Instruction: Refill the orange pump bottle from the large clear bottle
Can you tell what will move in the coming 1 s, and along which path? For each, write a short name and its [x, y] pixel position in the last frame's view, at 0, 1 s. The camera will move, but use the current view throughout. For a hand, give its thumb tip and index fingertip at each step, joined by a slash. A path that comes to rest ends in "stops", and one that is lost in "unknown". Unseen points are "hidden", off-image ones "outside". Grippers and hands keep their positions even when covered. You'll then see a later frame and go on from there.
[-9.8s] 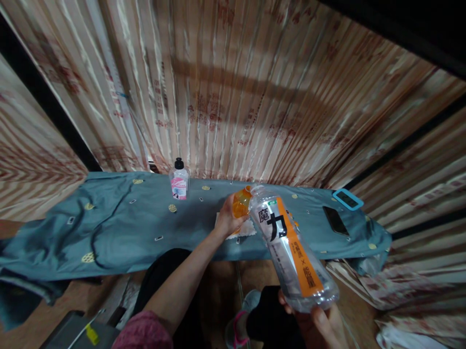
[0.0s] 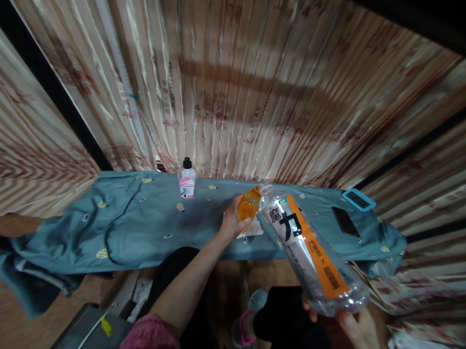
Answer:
left hand: [251, 218]/[246, 197] [242, 203]/[245, 199]

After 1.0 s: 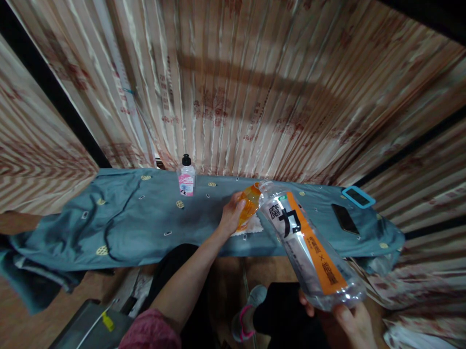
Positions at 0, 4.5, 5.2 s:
left hand: [242, 200]/[245, 196] [242, 199]/[246, 196] [249, 207]/[246, 196]

